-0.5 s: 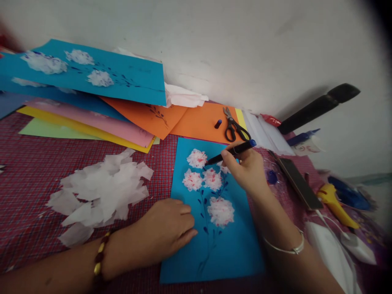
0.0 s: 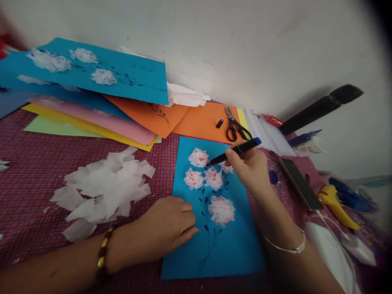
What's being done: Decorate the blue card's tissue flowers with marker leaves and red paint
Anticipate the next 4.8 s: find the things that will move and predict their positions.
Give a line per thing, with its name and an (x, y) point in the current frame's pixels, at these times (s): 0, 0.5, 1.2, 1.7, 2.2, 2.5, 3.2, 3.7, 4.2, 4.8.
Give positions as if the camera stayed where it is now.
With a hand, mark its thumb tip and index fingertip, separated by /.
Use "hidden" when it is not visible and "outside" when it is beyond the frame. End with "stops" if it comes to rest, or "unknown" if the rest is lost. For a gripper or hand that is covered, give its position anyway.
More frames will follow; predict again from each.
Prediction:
black marker with blue end: (235, 152) (248, 159) (257, 177) (261, 181) (265, 181) (260, 181) (242, 185) (235, 188) (236, 185) (243, 184)
left hand: (196, 231)/(183, 233) (199, 228)/(182, 232) (193, 218)/(185, 223) (199, 221)/(180, 227) (201, 229)/(181, 231) (200, 228)/(181, 232) (198, 229)/(181, 232) stops
right hand: (225, 151)/(226, 154) (239, 158)/(240, 158) (249, 176)/(248, 172) (250, 180)/(248, 175) (254, 178)/(252, 176) (248, 179)/(247, 176) (234, 186)/(234, 181) (225, 188)/(225, 182) (228, 185)/(228, 179) (236, 182)/(235, 179)

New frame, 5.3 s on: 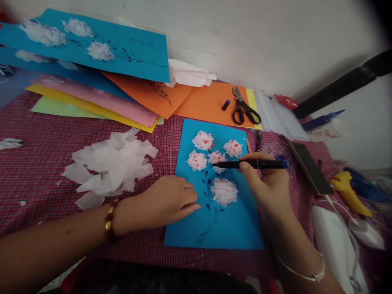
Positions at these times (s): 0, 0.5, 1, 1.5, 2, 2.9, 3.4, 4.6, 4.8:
black marker with blue end: (251, 164) (255, 166) (275, 159) (267, 155) (263, 157) (276, 153) (264, 156) (259, 156) (263, 155)
right hand: (240, 163)/(239, 161) (249, 164)/(247, 164) (264, 156)/(262, 156) (258, 154)/(255, 150) (255, 155)/(251, 155) (266, 150)/(264, 151) (256, 154)/(253, 153) stops

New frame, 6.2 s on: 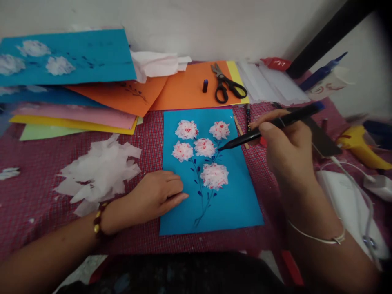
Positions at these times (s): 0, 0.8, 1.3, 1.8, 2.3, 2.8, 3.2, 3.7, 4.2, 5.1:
black marker with blue end: (269, 127) (234, 161) (249, 155) (239, 165) (245, 159) (251, 157) (259, 153) (249, 153) (270, 152) (256, 163)
right hand: (258, 125)/(254, 129) (221, 164)/(223, 167) (234, 159)/(235, 160) (226, 171)/(229, 168) (228, 166)/(232, 164) (234, 167)/(238, 166) (237, 161)/(240, 164) (235, 159)/(239, 161) (246, 161)/(248, 163) (236, 176)/(242, 176)

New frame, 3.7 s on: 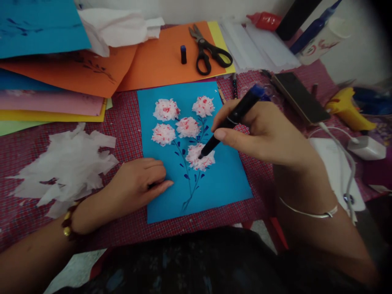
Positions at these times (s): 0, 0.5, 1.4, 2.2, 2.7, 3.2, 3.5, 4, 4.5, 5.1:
black marker with blue end: (230, 123) (253, 118) (239, 133) (230, 131) (218, 140) (221, 132) (225, 131) (223, 134) (222, 133) (232, 123)
right hand: (215, 132)/(221, 134) (228, 131)/(230, 135) (217, 151)/(225, 151) (213, 147)/(221, 144) (202, 153)/(211, 156) (206, 144)/(213, 143) (206, 142)/(211, 144) (208, 144)/(213, 145) (204, 144)/(210, 146) (211, 135)/(214, 137)

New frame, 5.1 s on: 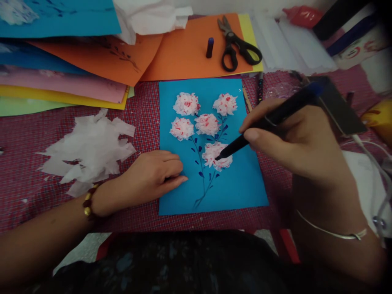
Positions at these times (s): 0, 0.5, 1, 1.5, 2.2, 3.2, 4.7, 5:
black marker with blue end: (267, 123) (282, 116) (292, 110) (294, 110) (262, 127) (256, 129) (251, 127) (274, 115)
right hand: (240, 134)/(243, 137) (249, 129)/(254, 131) (253, 125)/(256, 126) (256, 123)/(257, 125) (237, 137)/(240, 138) (235, 139)/(237, 140) (229, 138)/(232, 138) (241, 128)/(242, 129)

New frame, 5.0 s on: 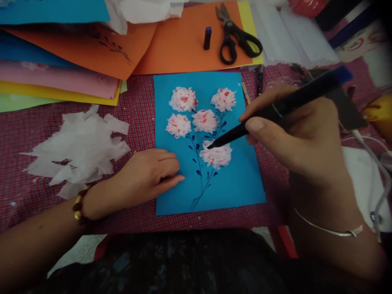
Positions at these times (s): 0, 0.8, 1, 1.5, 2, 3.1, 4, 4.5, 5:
black marker with blue end: (276, 110) (257, 117) (274, 109) (260, 115) (265, 113) (270, 110) (269, 111) (272, 112) (299, 101)
right hand: (240, 125)/(242, 126) (233, 127)/(237, 129) (237, 122)/(241, 122) (236, 124)/(239, 125) (236, 125)/(239, 127) (236, 123)/(241, 125) (236, 124)/(241, 124) (243, 124)/(246, 122) (257, 115)/(256, 115)

